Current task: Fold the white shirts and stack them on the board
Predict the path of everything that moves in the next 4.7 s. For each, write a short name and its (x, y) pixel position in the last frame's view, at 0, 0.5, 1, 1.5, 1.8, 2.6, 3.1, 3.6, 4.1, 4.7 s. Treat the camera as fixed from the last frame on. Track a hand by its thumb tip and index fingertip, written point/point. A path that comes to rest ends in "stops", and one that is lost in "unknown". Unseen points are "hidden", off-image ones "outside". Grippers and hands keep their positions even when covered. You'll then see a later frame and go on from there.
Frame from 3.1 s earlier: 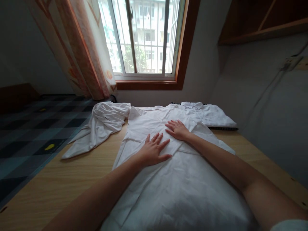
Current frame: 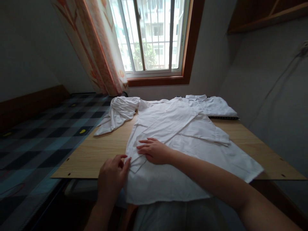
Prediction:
left hand: (130, 159)/(126, 160) (133, 158)/(128, 162) (132, 160)/(131, 155) (133, 164)/(137, 154) (133, 164)/(138, 155) (135, 202)/(147, 186) (138, 205)/(146, 206) unknown
right hand: (146, 156)/(137, 157) (145, 154)/(138, 155) (144, 155)/(135, 146) (147, 148)/(139, 142) (135, 144)/(134, 137) (136, 139)/(136, 132) (136, 138)/(136, 132) (137, 138)/(137, 131) (138, 137)/(138, 129) (182, 116)/(181, 111)

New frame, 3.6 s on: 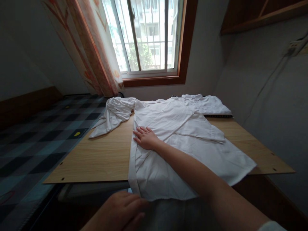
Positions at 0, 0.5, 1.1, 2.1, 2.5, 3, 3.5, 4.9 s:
white long-sleeved shirt: (171, 137) (171, 136) (169, 136) (169, 133) (167, 132) (168, 133) (167, 132) (165, 132)
right hand: (133, 139)/(133, 132) (134, 138)/(135, 130) (179, 115)/(178, 111) (201, 118)/(202, 117) (199, 116)/(200, 116) (208, 126)/(211, 125) (206, 122)/(206, 118) (194, 123)/(198, 129)

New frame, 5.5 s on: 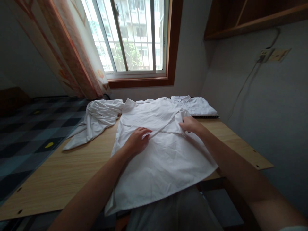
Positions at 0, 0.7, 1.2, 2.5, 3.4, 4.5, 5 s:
left hand: (149, 136)/(152, 133) (149, 136)/(153, 134) (149, 137)/(153, 135) (189, 138)/(190, 130) (186, 127)/(187, 121) (188, 133)/(188, 128) (179, 120)/(182, 116)
right hand: (179, 125)/(181, 126) (189, 121)/(186, 120) (180, 131)/(179, 125) (205, 137)/(208, 139) (203, 144)/(200, 144) (184, 119)/(182, 117) (181, 124)/(179, 121)

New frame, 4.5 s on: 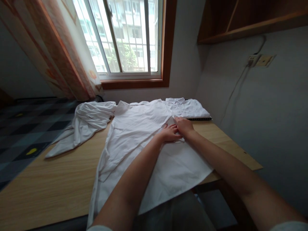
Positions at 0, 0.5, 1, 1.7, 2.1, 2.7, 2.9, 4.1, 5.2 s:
left hand: (182, 137)/(182, 131) (172, 123)/(176, 119) (177, 125)/(177, 124) (181, 130)/(177, 123) (178, 127)/(177, 123) (181, 131)/(177, 123) (179, 131)/(181, 126) (183, 133)/(183, 127) (185, 132)/(179, 125)
right hand: (178, 122)/(176, 119) (175, 126)/(173, 124) (181, 133)/(178, 133) (213, 160)/(209, 159) (208, 166)/(204, 169) (201, 140)/(204, 148) (189, 136)/(194, 143) (195, 138)/(198, 141) (193, 152)/(188, 142)

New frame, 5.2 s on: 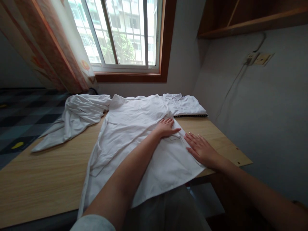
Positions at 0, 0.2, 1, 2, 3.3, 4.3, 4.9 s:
left hand: (180, 129)/(175, 121) (181, 131)/(176, 121) (97, 131)/(99, 131) (89, 168)/(94, 162) (91, 147)/(93, 146) (106, 137)/(105, 129) (92, 166)/(87, 166)
right hand: (188, 148)/(183, 138) (194, 157)/(187, 146) (166, 146)/(161, 142) (111, 154)/(108, 157) (107, 154)/(103, 141) (112, 150)/(104, 137) (98, 171)/(102, 159)

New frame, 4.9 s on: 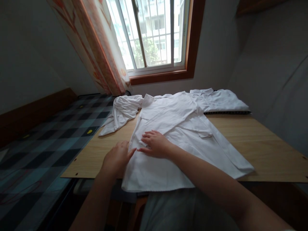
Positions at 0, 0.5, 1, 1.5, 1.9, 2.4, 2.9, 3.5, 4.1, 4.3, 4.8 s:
left hand: (134, 148)/(130, 148) (131, 147)/(134, 144) (136, 153)/(137, 143) (136, 153)/(135, 141) (136, 153)/(136, 141) (139, 153)/(140, 144) (136, 160)/(140, 149) (137, 181)/(140, 161) (138, 126)/(141, 123) (144, 131)/(143, 125) (147, 132)/(143, 126)
right hand: (139, 152)/(140, 144) (139, 153)/(137, 143) (139, 150)/(136, 141) (138, 149)/(138, 142) (138, 143)/(136, 139) (138, 136)/(133, 135) (133, 130)/(136, 123) (135, 126)/(137, 120) (172, 110)/(164, 105) (192, 108)/(184, 103) (198, 127)/(195, 122)

